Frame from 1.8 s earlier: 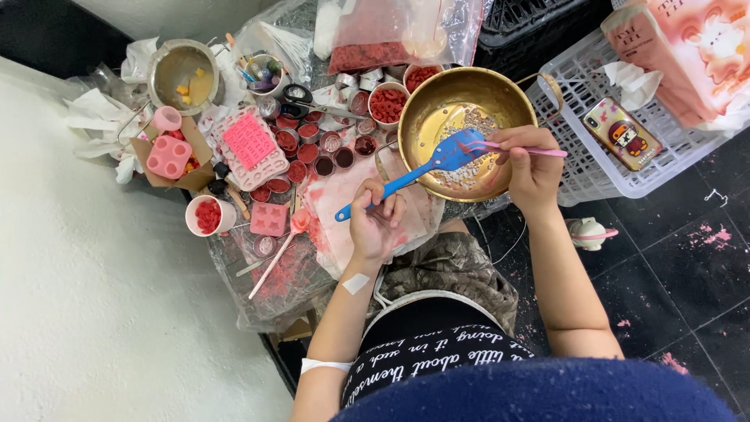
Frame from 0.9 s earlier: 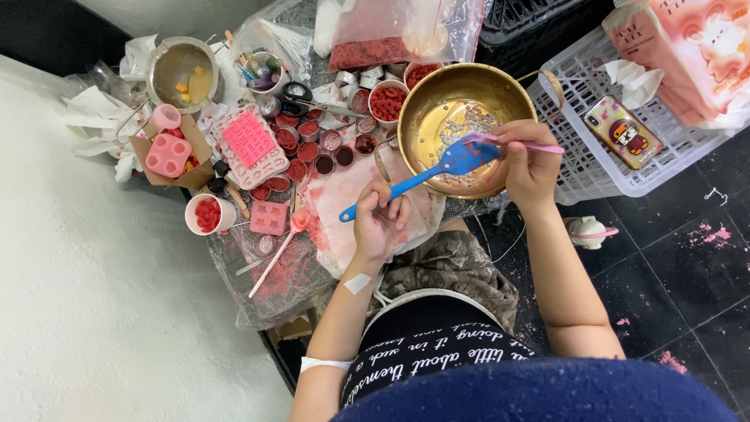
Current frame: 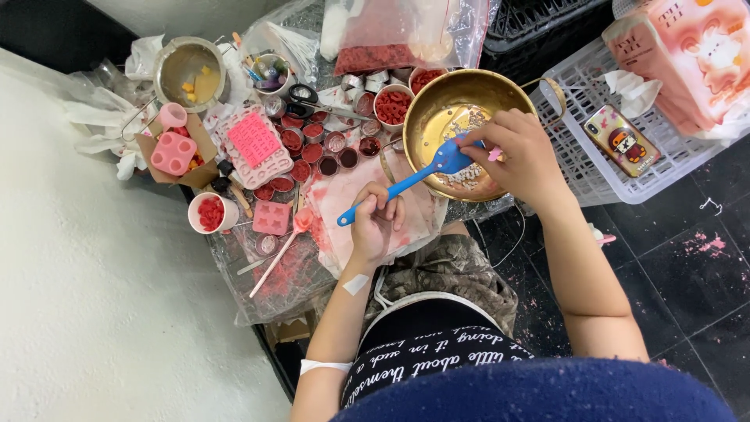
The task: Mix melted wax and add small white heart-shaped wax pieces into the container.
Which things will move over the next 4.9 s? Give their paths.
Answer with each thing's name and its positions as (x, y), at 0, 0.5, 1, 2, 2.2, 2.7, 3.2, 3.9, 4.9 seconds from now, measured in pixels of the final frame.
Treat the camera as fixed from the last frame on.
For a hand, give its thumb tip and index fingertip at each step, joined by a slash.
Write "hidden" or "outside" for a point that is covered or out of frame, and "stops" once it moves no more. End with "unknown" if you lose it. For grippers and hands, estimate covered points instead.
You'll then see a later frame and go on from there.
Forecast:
small pink plastic fork: (492, 152) (489, 139) hidden hidden hidden (495, 114) (503, 158) (522, 145) (510, 176)
left hand: (372, 196)/(380, 209) (375, 199)/(382, 212) (390, 204)/(398, 213) (393, 206)/(401, 214) (384, 203)/(394, 211) (362, 196)/(374, 205) (360, 194)/(373, 204) (387, 194)/(398, 190) (368, 189)/(389, 186)
right hand: (465, 155)/(466, 144) (462, 151)/(457, 138) (405, 134)/(409, 124) (361, 121)/(363, 115) (384, 92)/(384, 84) (462, 117)/(467, 111) (472, 151)/(472, 141) (488, 149)/(488, 134) (473, 157)/(479, 148)

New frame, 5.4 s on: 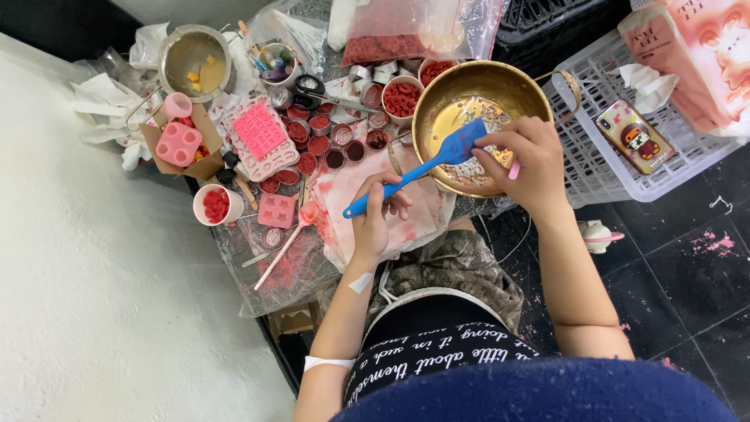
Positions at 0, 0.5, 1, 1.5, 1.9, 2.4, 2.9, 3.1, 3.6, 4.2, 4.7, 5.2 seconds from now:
blue silicone spatula: (417, 172) (417, 171) (446, 185) (449, 183) (456, 172) (447, 159) (458, 152) stops
small pink plastic fork: (514, 169) (520, 160) hidden hidden hidden (561, 159) (524, 178) (519, 174) (420, 193) (339, 209) (305, 240) (308, 250)
left hand: (375, 185)/(396, 181) (375, 185)/(395, 181) (433, 201)/(438, 184) (444, 206)/(443, 180) (435, 203)/(435, 180) (442, 199)/(430, 168) (417, 207)/(413, 193) (402, 209)/(409, 205) (404, 204)/(411, 196) (334, 201)/(346, 198) (315, 239)/(303, 233) (404, 208)/(385, 175)
right hand: (477, 153)/(485, 143) (489, 143)/(496, 135) (378, 125)/(384, 116) (378, 132)/(380, 123) (480, 57)/(459, 72) (571, 138)/(558, 143) (534, 162)/(522, 164) (522, 153)/(511, 146) (426, 203)/(420, 197) (385, 226)/(381, 205) (474, 180)/(450, 161) (510, 197)/(530, 180)

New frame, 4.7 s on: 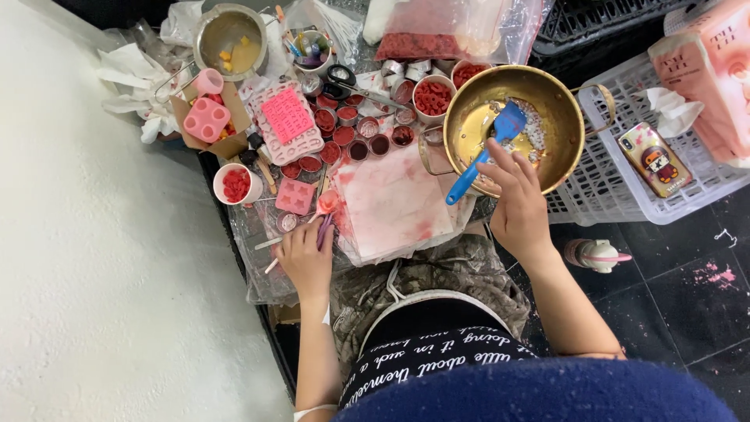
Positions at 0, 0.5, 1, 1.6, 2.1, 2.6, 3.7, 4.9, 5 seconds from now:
blue silicone spatula: (484, 155) (484, 155) (484, 155) (484, 155) (484, 155) (572, 175) (560, 169) (618, 148) (596, 159)
left hand: (333, 227)/(322, 220) (428, 207)/(413, 171) (440, 181)/(440, 164) (439, 183)/(437, 175) (446, 188)/(441, 181) (446, 190)/(441, 180) (454, 202)/(449, 191) (464, 213)/(463, 199) (464, 213)/(464, 200)
right hand: (505, 186)/(485, 163) (533, 208)/(556, 193) (516, 202)/(531, 202) (537, 198)/(511, 217) (489, 219)/(512, 192) (600, 191)/(598, 180) (607, 177)/(587, 186) (684, 116)/(669, 124) (677, 132)/(659, 137)

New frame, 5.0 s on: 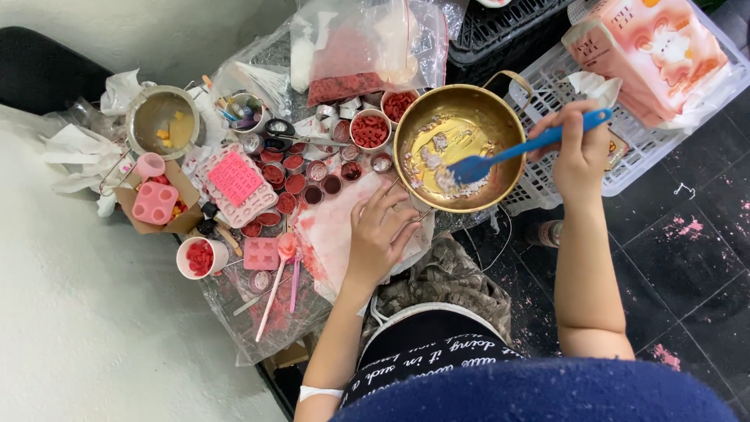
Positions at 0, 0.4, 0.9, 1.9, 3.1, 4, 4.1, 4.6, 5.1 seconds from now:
blue silicone spatula: (527, 145) (542, 162) (510, 147) (551, 148) (501, 128) (538, 156) (559, 149) (552, 152) (502, 172)
right hand: (582, 109)/(570, 116) (578, 126)/(567, 138) (535, 127)/(523, 145) (599, 133)/(567, 148) (512, 118)/(509, 121) (563, 128)/(566, 129) (588, 127)/(593, 130) (588, 147)/(586, 145) (529, 176)/(519, 177)

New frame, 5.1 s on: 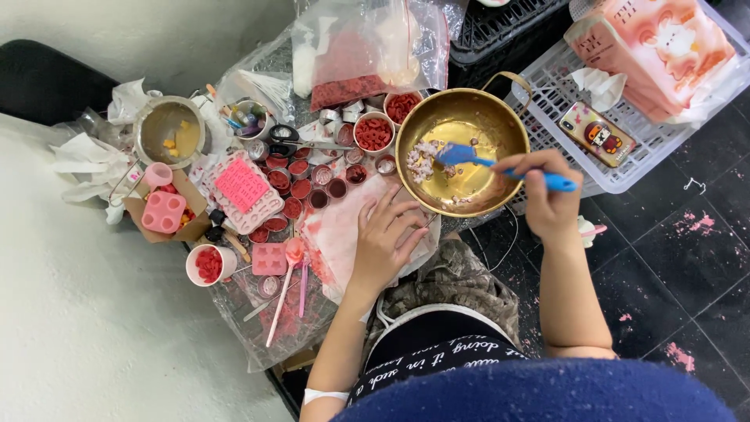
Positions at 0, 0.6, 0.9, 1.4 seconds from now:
blue silicone spatula: (502, 166) (494, 173) (515, 167) (499, 149)
right hand: (528, 169)/(519, 172) (538, 163)/(519, 181) (570, 156)/(541, 174) (537, 142)/(537, 136)

